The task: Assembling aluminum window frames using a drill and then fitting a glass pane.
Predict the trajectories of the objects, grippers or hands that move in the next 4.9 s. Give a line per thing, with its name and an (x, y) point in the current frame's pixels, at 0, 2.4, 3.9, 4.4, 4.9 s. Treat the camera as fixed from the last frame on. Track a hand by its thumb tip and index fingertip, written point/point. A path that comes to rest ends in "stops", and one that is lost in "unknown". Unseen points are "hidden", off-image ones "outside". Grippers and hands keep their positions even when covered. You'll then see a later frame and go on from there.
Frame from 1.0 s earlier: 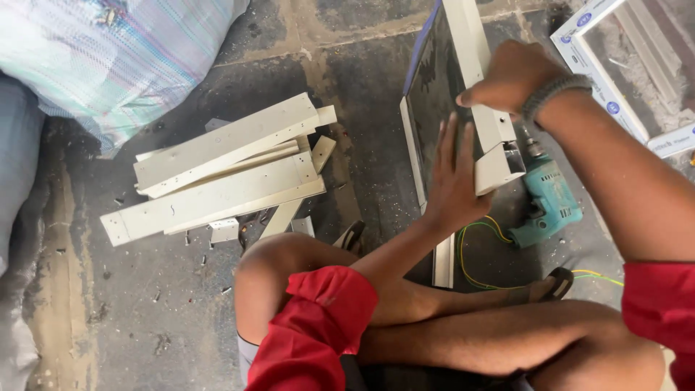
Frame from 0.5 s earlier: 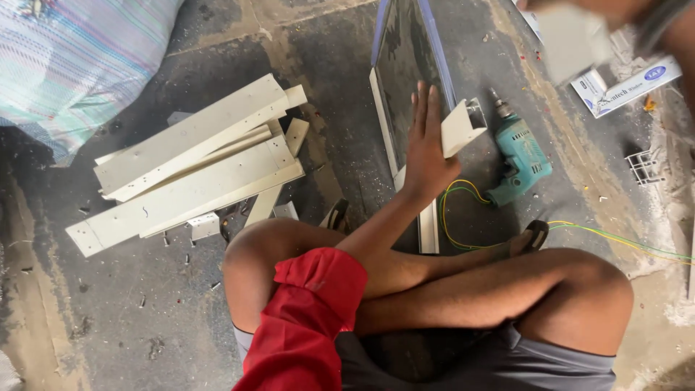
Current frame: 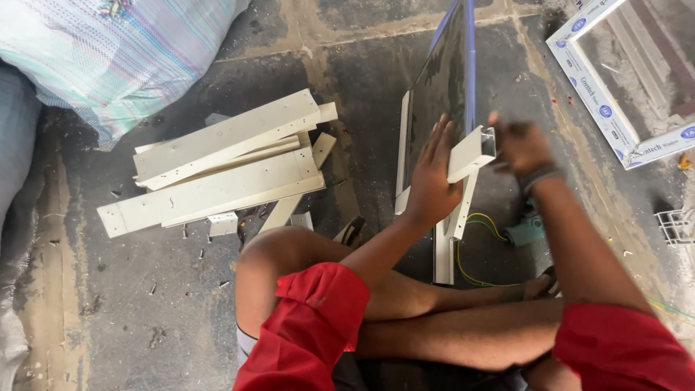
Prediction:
dark tinted glass pane: (440, 87) outside (459, 109) (330, 49) (57, 105)
blue rubber gasket strip: (469, 65) (617, 140) (548, 157) hidden hidden
L-shaped cream aluminum frame section: (460, 161) (400, 184) (407, 218) stops
left hand: (462, 169)/(449, 121) (396, 110)/(374, 117) (404, 117)/(405, 106) (282, 78)/(273, 63) (28, 147)/(19, 124)
right hand: (491, 113)/(492, 140) outside (520, 176)/(516, 189) unknown

